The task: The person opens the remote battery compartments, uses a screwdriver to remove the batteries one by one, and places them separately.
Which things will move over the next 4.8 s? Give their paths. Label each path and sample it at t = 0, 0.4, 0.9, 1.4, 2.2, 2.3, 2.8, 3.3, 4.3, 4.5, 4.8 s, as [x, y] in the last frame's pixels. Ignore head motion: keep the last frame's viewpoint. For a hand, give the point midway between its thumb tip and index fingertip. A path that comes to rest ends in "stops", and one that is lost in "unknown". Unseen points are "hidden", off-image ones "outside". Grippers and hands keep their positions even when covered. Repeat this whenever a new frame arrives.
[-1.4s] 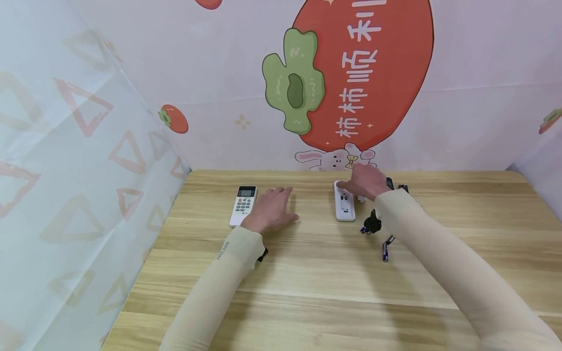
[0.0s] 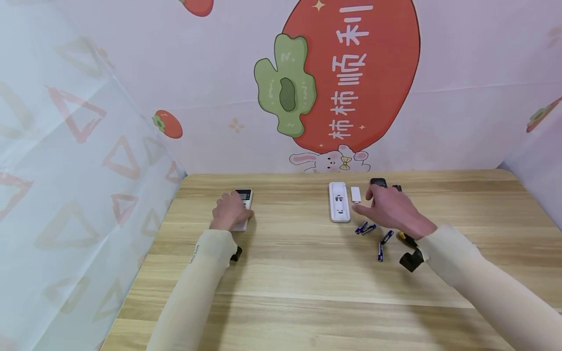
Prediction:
white remote control with display: [245, 208] [245, 208] [267, 199] [293, 198] [314, 210] [315, 210] [313, 213] [314, 213] [316, 212] [318, 212] [321, 208]
left hand: [238, 206] [239, 207] [266, 195] [292, 191] [311, 202] [312, 203] [311, 205] [312, 206] [303, 190] stops
right hand: [358, 207] [356, 210] [350, 216] [341, 222] [328, 229] [327, 230] [318, 231] [315, 234] [323, 233] [325, 232] [331, 226]

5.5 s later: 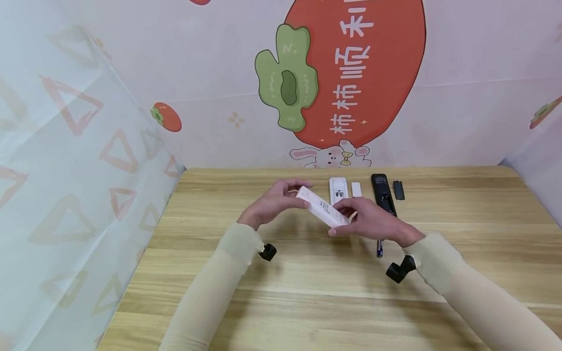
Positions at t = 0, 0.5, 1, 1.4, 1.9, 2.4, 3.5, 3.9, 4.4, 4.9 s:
white remote control with display: [321, 208] [322, 226] [322, 233] stops
wide white battery cover: [338, 220] [341, 228] [339, 234] [339, 233] [339, 235] [338, 235] [339, 234] [333, 202] [325, 197] [319, 192]
left hand: [308, 197] [306, 227] [305, 237] [305, 238] [304, 239] [313, 237] stops
right hand: [326, 225] [328, 234] [330, 237] [330, 237] [330, 239] [329, 241] [330, 243] [324, 207] [315, 198] [312, 192]

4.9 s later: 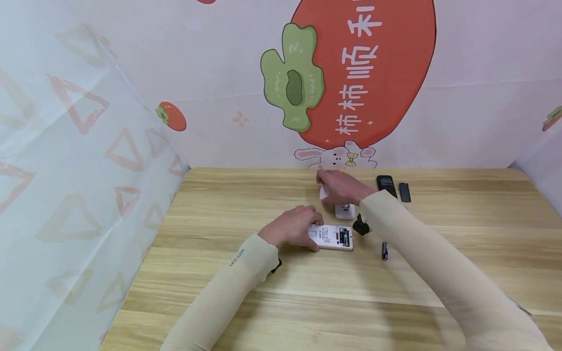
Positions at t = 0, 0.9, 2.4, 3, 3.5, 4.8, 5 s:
black and yellow screwdriver: [446, 256] [446, 256] [446, 256] [446, 256] [446, 258] [444, 222] [437, 210]
right hand: [316, 193] [313, 189] [343, 203] [386, 215] [407, 237] [421, 208] [423, 192]

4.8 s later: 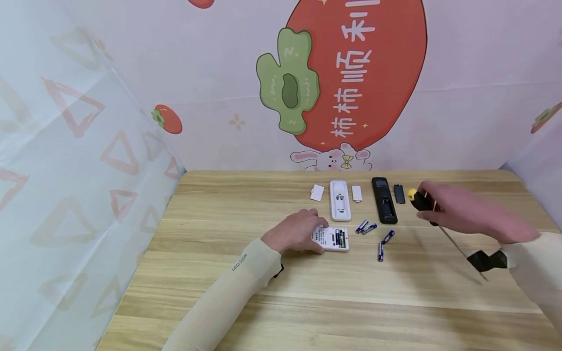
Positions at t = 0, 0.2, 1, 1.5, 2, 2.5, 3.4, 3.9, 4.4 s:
black and yellow screwdriver: [437, 223] [431, 211] [400, 192] [387, 195] [378, 198] [376, 200] [374, 201] [373, 207] [376, 214]
right hand: [415, 210] [417, 193] [410, 172] [397, 173] [384, 179] [383, 179] [379, 185] [369, 199] [372, 213]

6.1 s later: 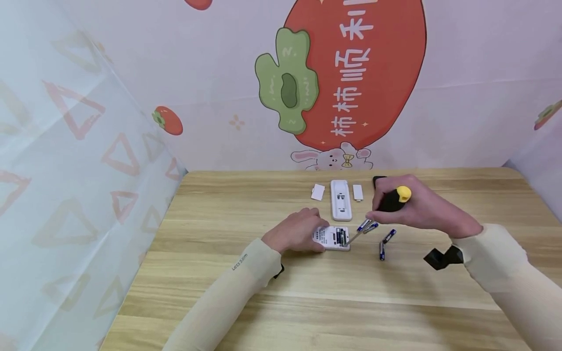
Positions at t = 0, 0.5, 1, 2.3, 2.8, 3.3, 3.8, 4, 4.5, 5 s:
black and yellow screwdriver: [376, 214] [374, 213] [376, 227] [383, 219] [386, 213] [384, 215] [377, 220] [375, 223] [371, 225] [371, 220]
green and black battery: [340, 241] [339, 237] [340, 236] [340, 232] [341, 229] [341, 235] stops
right hand: [369, 219] [368, 219] [365, 240] [374, 230] [380, 225] [376, 225] [368, 231] [365, 234] [363, 236] [363, 231]

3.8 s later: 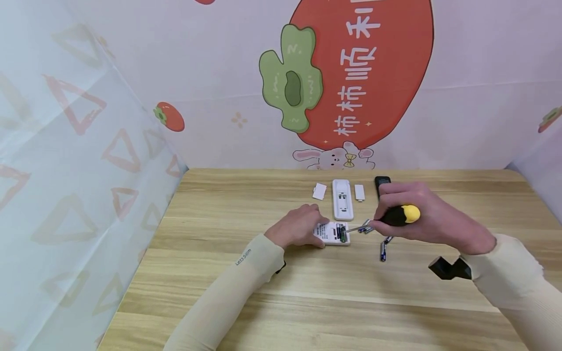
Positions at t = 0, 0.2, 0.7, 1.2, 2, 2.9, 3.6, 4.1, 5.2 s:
black and yellow screwdriver: [381, 221] [379, 224] [374, 226] [374, 221] [376, 213] [375, 211] [374, 210] [376, 220] [376, 223]
right hand: [372, 232] [369, 235] [366, 237] [366, 232] [368, 222] [367, 220] [365, 220] [367, 228] [368, 232]

